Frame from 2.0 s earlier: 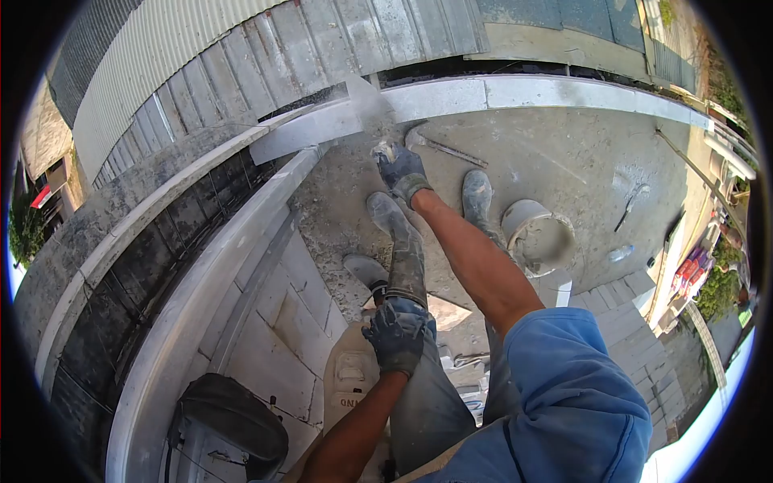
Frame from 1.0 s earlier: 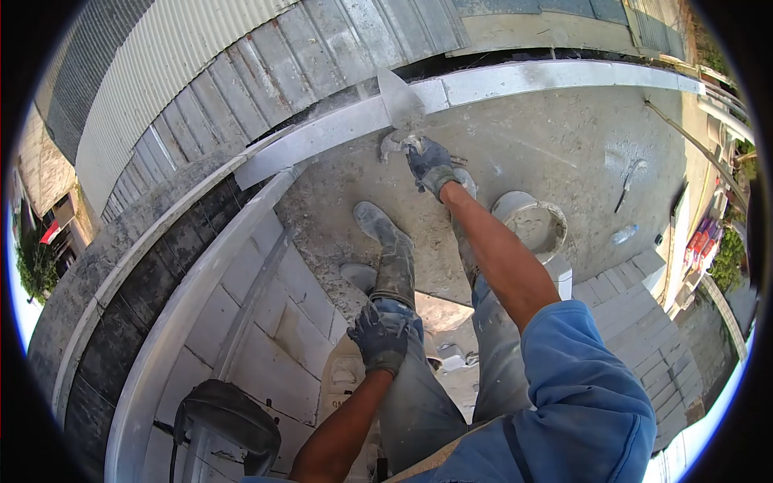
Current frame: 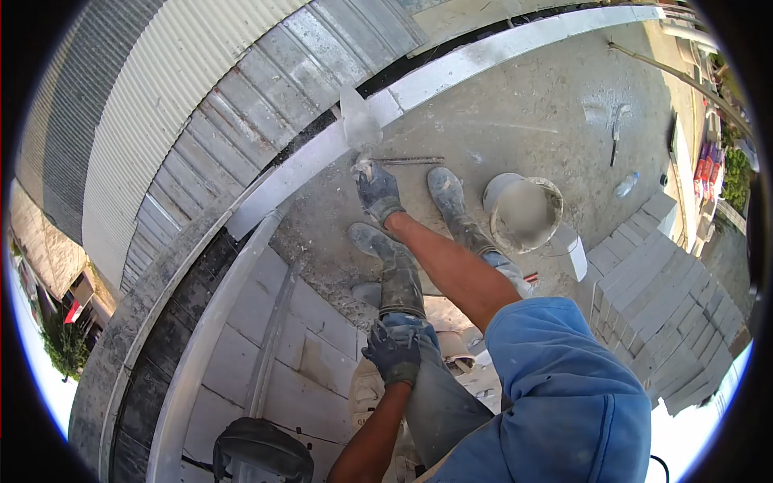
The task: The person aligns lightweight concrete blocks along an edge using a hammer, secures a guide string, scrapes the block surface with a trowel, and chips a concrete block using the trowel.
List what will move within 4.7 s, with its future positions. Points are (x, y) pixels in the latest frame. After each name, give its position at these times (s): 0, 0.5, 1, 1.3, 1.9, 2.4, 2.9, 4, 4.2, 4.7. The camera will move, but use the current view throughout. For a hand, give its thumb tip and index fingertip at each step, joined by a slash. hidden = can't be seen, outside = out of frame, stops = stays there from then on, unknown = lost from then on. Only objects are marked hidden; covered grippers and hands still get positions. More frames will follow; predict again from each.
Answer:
pointed steel trowel: (361, 130) (348, 152) (333, 149) (344, 140) (347, 141) (317, 164) (398, 110) (363, 134) (382, 137) (357, 154)
right hand: (351, 181)/(359, 176) (345, 193)/(356, 189) (341, 187)/(352, 181) (345, 176)/(358, 174) (350, 179)/(360, 170) (328, 188)/(339, 186) (398, 147)/(401, 160) (380, 162)/(389, 158) (386, 176)/(390, 178) (366, 186)/(377, 184)

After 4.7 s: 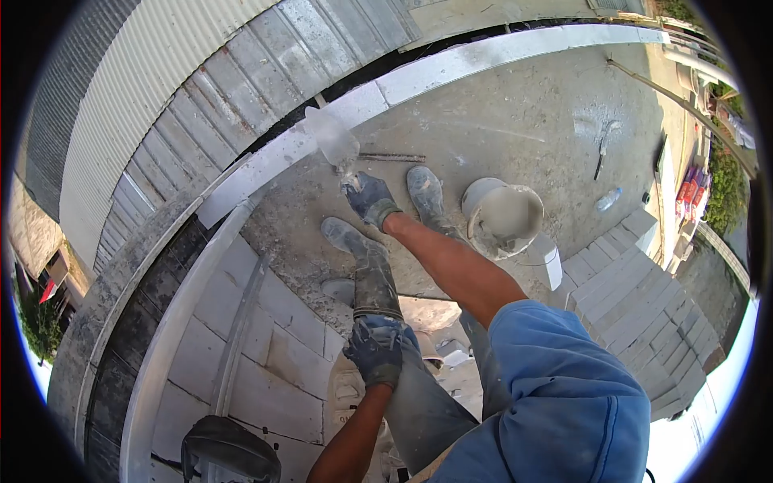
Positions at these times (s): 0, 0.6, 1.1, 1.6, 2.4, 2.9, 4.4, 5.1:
pointed steel trowel: (337, 147) (530, 55) (362, 114) (278, 192) (267, 158) (255, 160) (257, 191) (255, 189)
left hand: (395, 334)/(358, 322) (395, 331)/(357, 316) (414, 324)/(375, 309) (401, 330)/(364, 317) (395, 328)/(358, 317) (393, 324)/(357, 314) (389, 325)/(350, 313) (390, 326)/(349, 314)
right hand: (343, 182)/(355, 180) (524, 68)/(520, 83) (371, 148)/(379, 145) (291, 220)/(302, 214) (280, 189)/(293, 184) (263, 194)/(276, 189) (280, 214)/(291, 205) (270, 217)/(279, 220)

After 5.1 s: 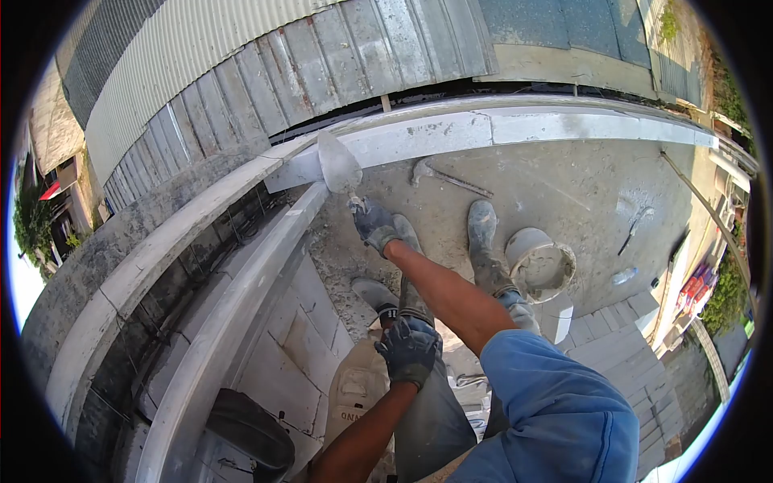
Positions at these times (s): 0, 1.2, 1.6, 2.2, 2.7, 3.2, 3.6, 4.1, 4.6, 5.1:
pointed steel trowel: (343, 173) (342, 160) (420, 150) (546, 149) (570, 143) (624, 135) (651, 182) (592, 333) (619, 351) (607, 371)
left hand: (437, 340)/(399, 319) (433, 340)/(398, 320) (429, 344)/(396, 322) (426, 338)/(395, 315) (437, 327)/(404, 302) (435, 313)/(410, 283) (462, 315)/(436, 287) (459, 321)/(457, 310) (445, 300)/(441, 299) (448, 321)/(443, 316)
right hand: (352, 205)/(357, 211) (367, 189)/(373, 196) (422, 187)/(424, 192) (540, 178)/(534, 190) (571, 170)/(567, 180) (630, 155)/(624, 167) (651, 208)/(643, 214) (576, 348)/(574, 356) (601, 376)/(601, 377) (590, 387)/(585, 392)

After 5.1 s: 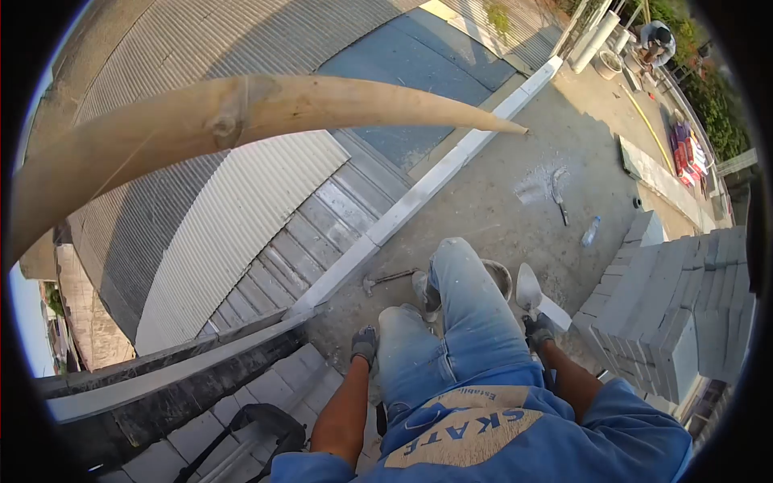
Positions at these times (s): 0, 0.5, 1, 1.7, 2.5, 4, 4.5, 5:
pointed steel trowel: (529, 296) (590, 306) (661, 213) (657, 184) (640, 75) (672, 175) (689, 160) (684, 176)
white mortar bucket: (495, 280) (495, 280) (495, 280) (495, 280) (495, 280) (531, 233) (606, 123) (643, 100)
left hand: (373, 332)/(373, 333) (402, 323)/(399, 319) (562, 133)/(560, 141) (587, 89)/(583, 91) (659, 220)/(656, 226) (548, 213)/(542, 222) (624, 111)/(622, 120) (656, 93)/(655, 97)
right hand: (524, 318)/(530, 325) (580, 312)/(578, 321) (656, 228)/(658, 235) (662, 194)/(662, 198) (647, 84)/(647, 85) (676, 186)/(682, 196) (690, 164)/(690, 169) (679, 166)/(678, 169)

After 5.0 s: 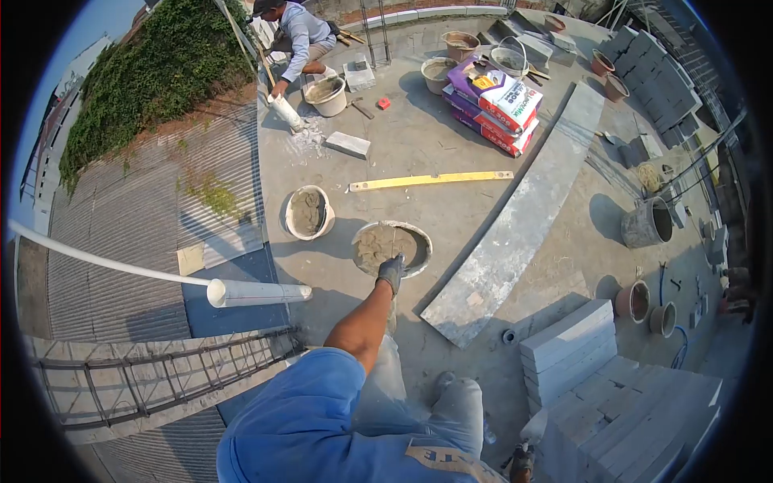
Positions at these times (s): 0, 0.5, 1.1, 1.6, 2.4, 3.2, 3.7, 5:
pointed steel trowel: (533, 432) (461, 416) (565, 449) hidden hidden (660, 343) (614, 357) outside
white mortar bucket: (391, 249) (415, 216) stops
clear plastic bag with contents: hidden hidden hidden hidden hidden (594, 373) (581, 367) (572, 375)
left hand: (395, 252)/(400, 262) (413, 204)/(421, 211) (409, 301)/(405, 306) (511, 373)/(506, 372) (456, 394)/(456, 391) (382, 444)/(391, 431) (431, 464)/(421, 459) unknown
right hand: (516, 444)/(516, 447) (432, 440)/(441, 449) (530, 467)/(533, 472) unknown

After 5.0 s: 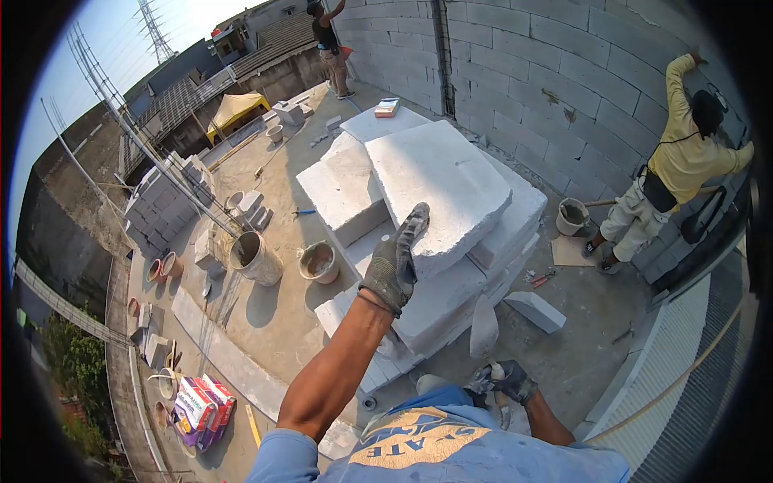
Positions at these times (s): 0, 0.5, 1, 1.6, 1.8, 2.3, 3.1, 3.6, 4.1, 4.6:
pointed steel trowel: (484, 336) (506, 358) (510, 367) (442, 428) (416, 446) (355, 480) outside outside outside outside
broken white concrete block: (437, 191) (480, 183) (480, 183) hidden hidden hidden hidden hidden hidden hidden
short white concrete block: (342, 190) (342, 190) (349, 207) (320, 334) (352, 448) outside outside outside outside outside
left hand: (413, 224)/(419, 208) (333, 175)/(318, 182) (312, 209)/(300, 221) (307, 359)/(326, 342) (346, 462)/(352, 444) outside outside outside outside outside
right hand: (485, 386)/(480, 377) (496, 406)/(493, 397) (513, 398)/(514, 399) (451, 317)/(455, 320) (425, 347)/(430, 348) (387, 465)/(392, 463) outside outside outside outside

